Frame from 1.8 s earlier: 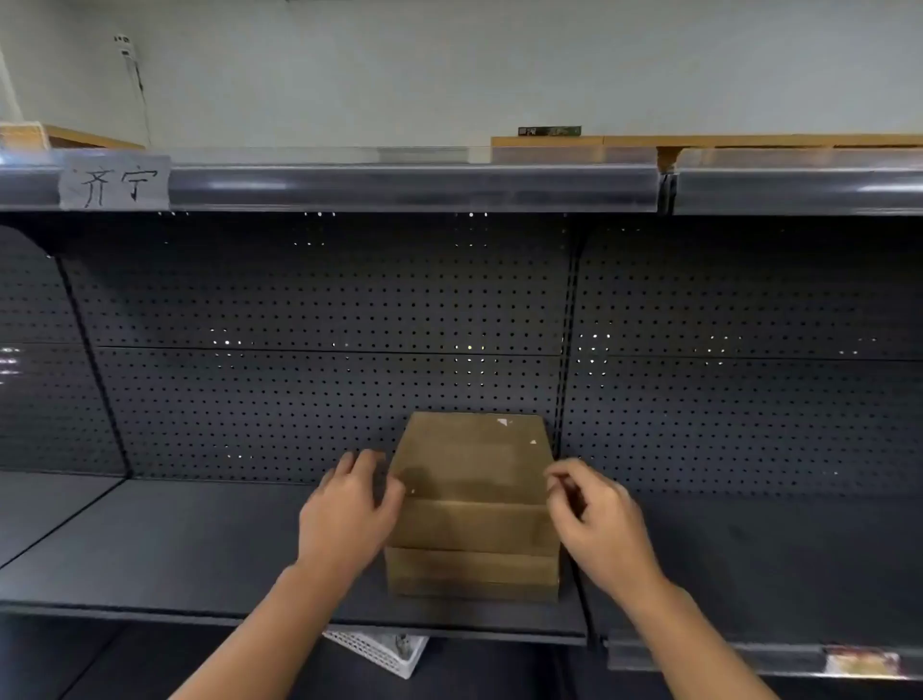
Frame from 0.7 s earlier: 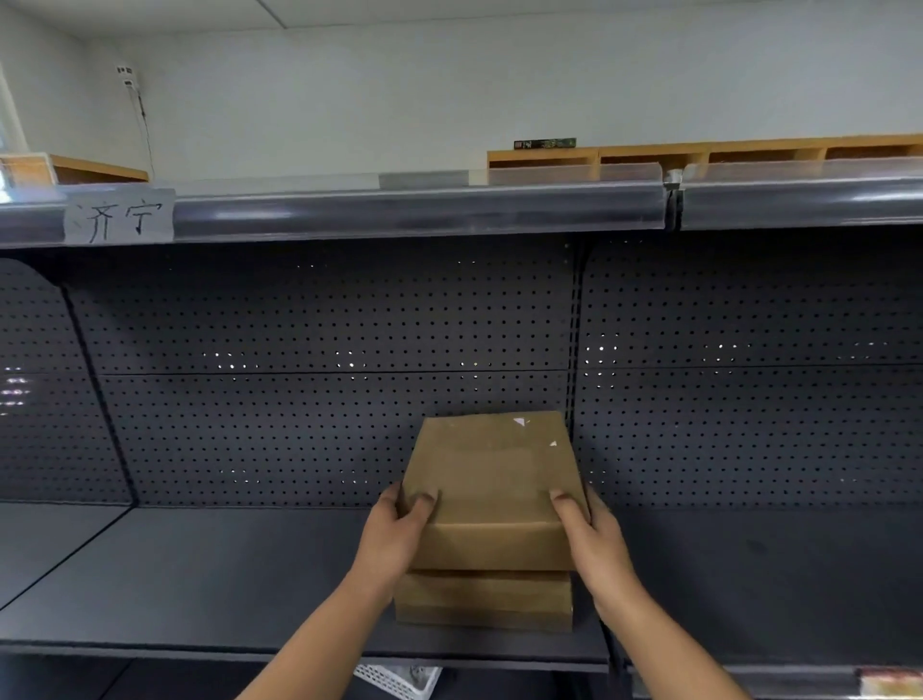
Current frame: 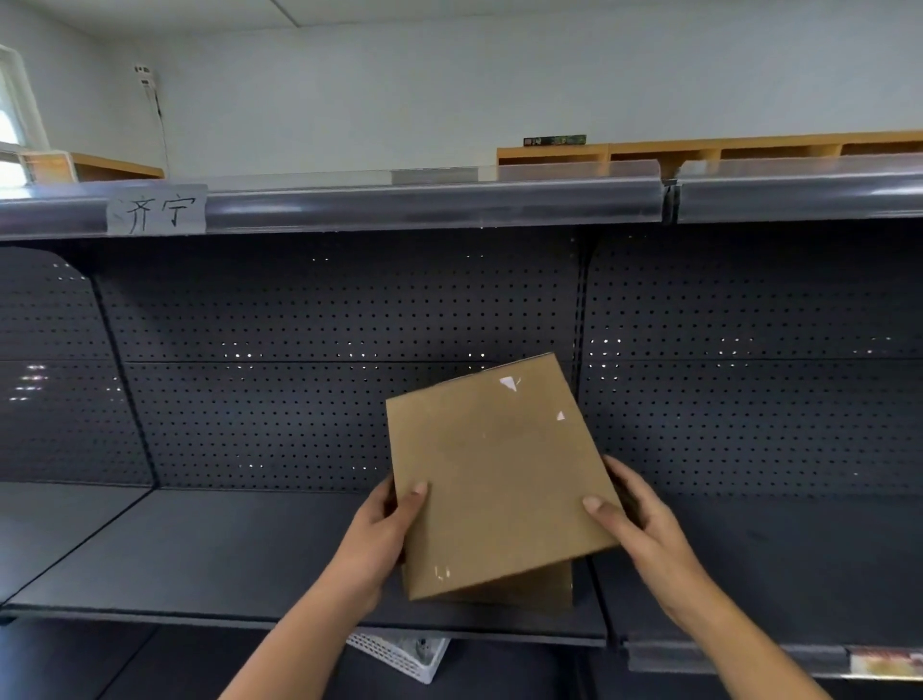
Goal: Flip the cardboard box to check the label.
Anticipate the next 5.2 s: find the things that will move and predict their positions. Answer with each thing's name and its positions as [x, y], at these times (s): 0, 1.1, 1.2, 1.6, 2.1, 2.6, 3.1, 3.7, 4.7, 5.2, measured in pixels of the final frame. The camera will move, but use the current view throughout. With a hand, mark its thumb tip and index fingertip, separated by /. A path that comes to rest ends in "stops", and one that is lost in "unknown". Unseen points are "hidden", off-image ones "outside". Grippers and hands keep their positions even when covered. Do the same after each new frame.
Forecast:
cardboard box labeled 济宁: [500, 475] [489, 455] [495, 455] [530, 441] [523, 424] [505, 424] [547, 446] [538, 425] [573, 447] [586, 442]
left hand: [422, 479]/[419, 470] [379, 442]/[440, 447] [378, 445]/[440, 457] [457, 471]/[436, 433] [513, 522]/[436, 497] [444, 450]/[420, 423] [461, 413]/[426, 394] [485, 462]/[429, 433] [446, 481]/[436, 429] [425, 485]/[405, 396]
right hand: [587, 501]/[594, 456] [585, 456]/[605, 421] [588, 466]/[595, 457] [610, 473]/[609, 450] [577, 484]/[590, 456] [638, 440]/[676, 429] [625, 448]/[632, 434] [614, 490]/[670, 473] [743, 480]/[731, 417] [793, 493]/[762, 413]

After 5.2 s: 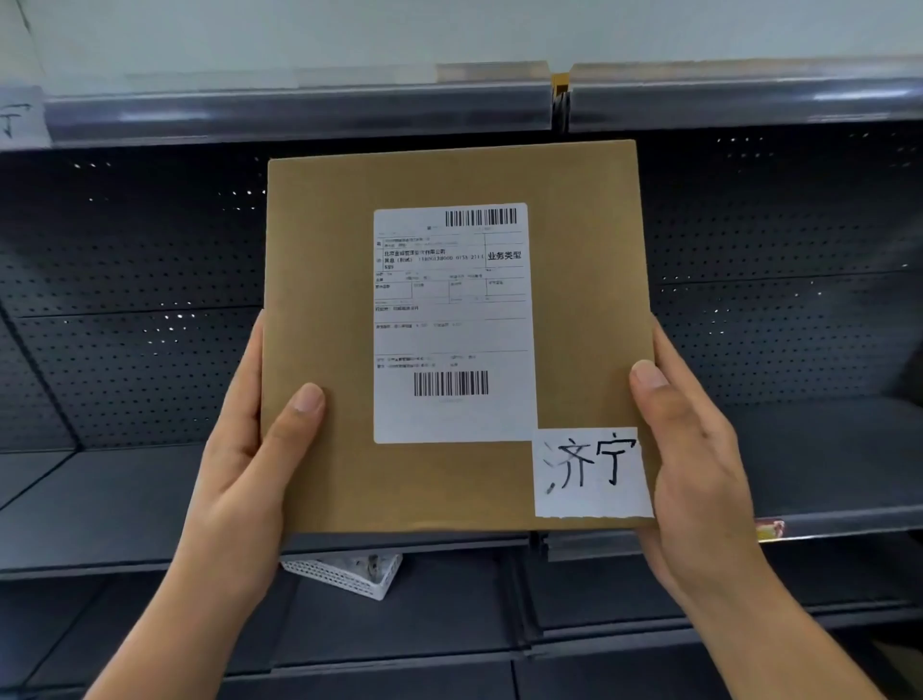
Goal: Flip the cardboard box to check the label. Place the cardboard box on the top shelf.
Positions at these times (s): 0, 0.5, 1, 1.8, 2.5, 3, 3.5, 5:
cardboard box labeled 济宁: [456, 339] [464, 354] [426, 404] [209, 452] outside outside [81, 71] [46, 47]
left hand: [305, 393]/[285, 311] [331, 395]/[316, 318] [324, 415]/[302, 362] outside/[4, 486] outside outside outside outside
right hand: [639, 372]/[628, 309] [633, 370]/[626, 316] [539, 414]/[525, 377] [319, 451]/[291, 414] outside outside outside/[138, 17] [146, 253]/[164, 213]

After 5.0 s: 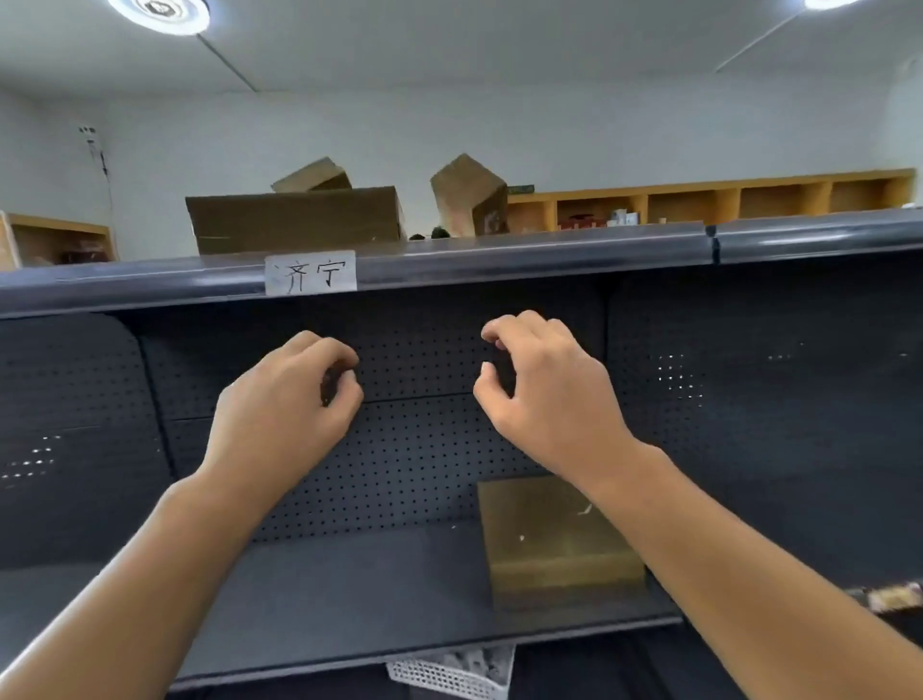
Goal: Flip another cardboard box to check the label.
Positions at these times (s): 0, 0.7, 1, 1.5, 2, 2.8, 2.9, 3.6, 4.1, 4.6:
cardboard box labeled 汶上: [555, 540] [555, 540] [555, 540] [533, 549] [539, 545] [541, 456] [543, 462] [521, 470] [559, 467] [575, 458]
left hand: [347, 366]/[355, 358] [488, 538]/[489, 522] [513, 555]/[497, 547] [513, 537]/[491, 551] [513, 528]/[506, 547] [534, 505]/[514, 499] [541, 512]/[515, 501] [609, 497]/[551, 482] [556, 483]/[543, 489] [534, 485]/[527, 487]
right hand: [487, 366]/[487, 337] [647, 520]/[638, 500] [641, 547]/[634, 533] [622, 530]/[616, 540] [628, 514]/[621, 523] [680, 512]/[676, 442] [681, 522]/[674, 447] [637, 535]/[618, 488] [676, 482]/[651, 489] [684, 463]/[667, 475]

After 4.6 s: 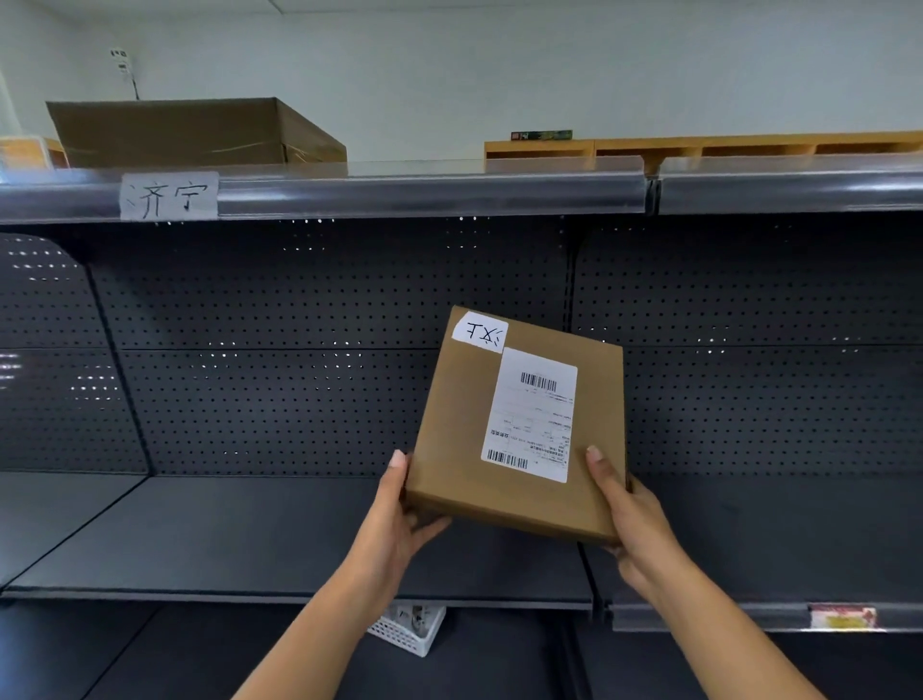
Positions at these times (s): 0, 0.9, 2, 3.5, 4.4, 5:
cardboard box labeled 汶上: [522, 426] [500, 407] [528, 402] [507, 412] [506, 415] [511, 478]
left hand: [405, 452]/[423, 452] [459, 441]/[404, 408] [510, 449]/[419, 412] [371, 433]/[376, 388] [351, 438]/[379, 402] [413, 468]/[413, 450]
right hand: [585, 445]/[584, 455] [570, 453]/[592, 441] [568, 448]/[553, 441] [659, 437]/[659, 371] [668, 449]/[670, 361] [616, 483]/[614, 450]

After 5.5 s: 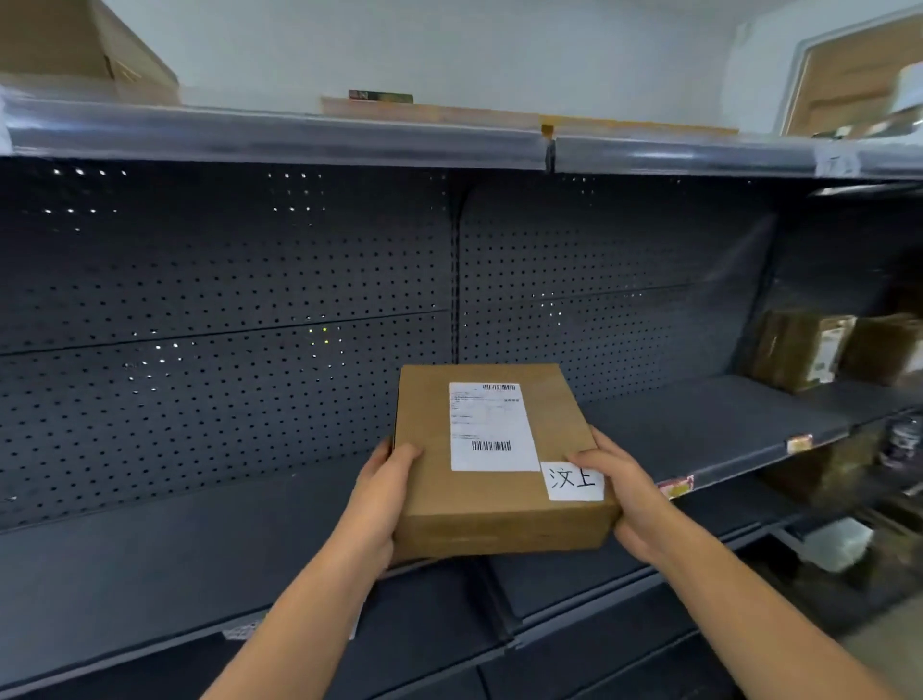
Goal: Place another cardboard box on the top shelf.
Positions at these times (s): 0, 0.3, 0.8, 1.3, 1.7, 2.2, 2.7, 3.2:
cardboard box labeled 汶上: [498, 458] [561, 459] [739, 409] outside outside [821, 65] [749, 130] [749, 128]
left hand: [416, 447]/[418, 443] [481, 439]/[483, 435] [666, 394]/[621, 376] [916, 280]/[872, 252] outside/[904, 77] [792, 27]/[772, 38] [734, 88]/[714, 103] [732, 95]/[711, 107]
right hand: [565, 461]/[552, 433] [641, 462]/[631, 434] [848, 410]/[813, 380] outside outside [893, 38]/[873, 44] [804, 97]/[785, 107] [816, 85]/[804, 103]

